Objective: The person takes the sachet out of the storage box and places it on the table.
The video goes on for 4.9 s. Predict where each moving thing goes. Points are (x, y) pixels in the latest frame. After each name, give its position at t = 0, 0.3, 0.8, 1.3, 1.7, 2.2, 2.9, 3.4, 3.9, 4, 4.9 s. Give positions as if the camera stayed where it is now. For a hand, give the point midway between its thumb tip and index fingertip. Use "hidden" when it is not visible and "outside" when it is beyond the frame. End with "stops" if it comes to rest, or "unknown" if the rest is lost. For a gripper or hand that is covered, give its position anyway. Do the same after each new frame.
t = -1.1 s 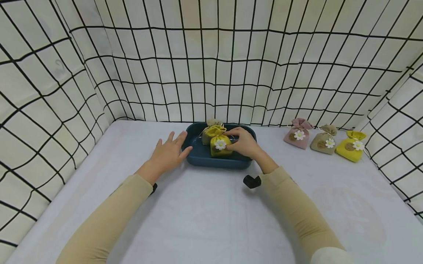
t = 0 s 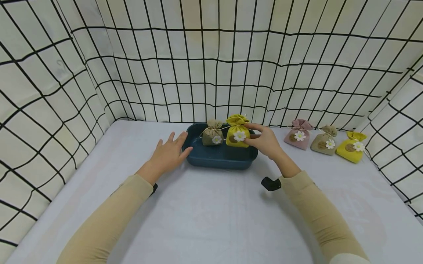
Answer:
yellow sachet with white flower: (238, 133) (242, 133) (248, 133) (255, 132) (262, 133) (273, 137) (280, 145) (286, 149) (293, 152) (293, 153) (298, 155)
right hand: (235, 132) (241, 132) (246, 132) (253, 132) (261, 133) (271, 136) (278, 144) (283, 148) (289, 150) (290, 150) (296, 152)

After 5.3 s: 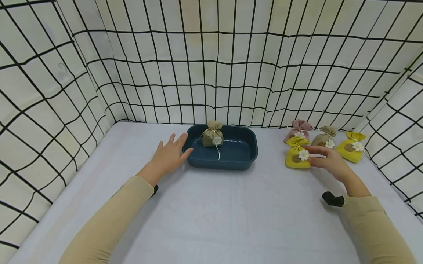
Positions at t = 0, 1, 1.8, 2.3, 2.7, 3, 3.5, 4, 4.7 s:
right hand: (297, 154) (300, 153) (302, 141) (294, 138) (281, 136) (263, 137) (239, 144) (227, 139) (214, 136)

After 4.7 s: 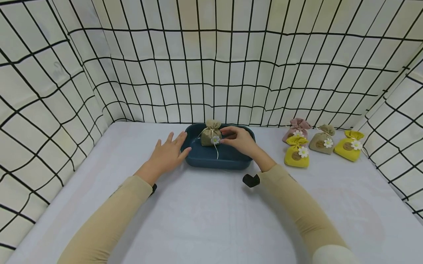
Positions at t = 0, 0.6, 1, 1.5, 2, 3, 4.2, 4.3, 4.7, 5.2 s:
beige sachet with white flower: (211, 135) (211, 135) (211, 135) (211, 135) (211, 136) (210, 137) (210, 136) (211, 136) (214, 133) (219, 133)

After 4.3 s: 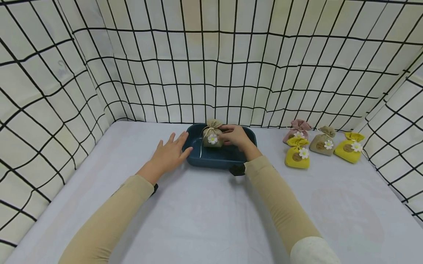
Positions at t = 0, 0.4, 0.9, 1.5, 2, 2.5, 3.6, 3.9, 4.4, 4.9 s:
beige sachet with white flower: (212, 136) (215, 133) (221, 133) (229, 136) (238, 136) (248, 138) (276, 135) (283, 136) (301, 137) (313, 140)
right hand: (210, 133) (213, 131) (219, 130) (228, 133) (239, 133) (248, 134) (276, 134) (284, 135) (302, 136) (315, 140)

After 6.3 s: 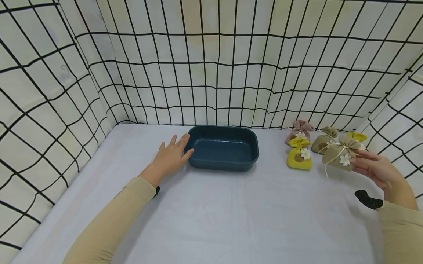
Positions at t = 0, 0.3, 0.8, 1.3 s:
beige sachet with white flower: (340, 155) (337, 158) (330, 159) hidden
right hand: (341, 155) (338, 157) (330, 159) unknown

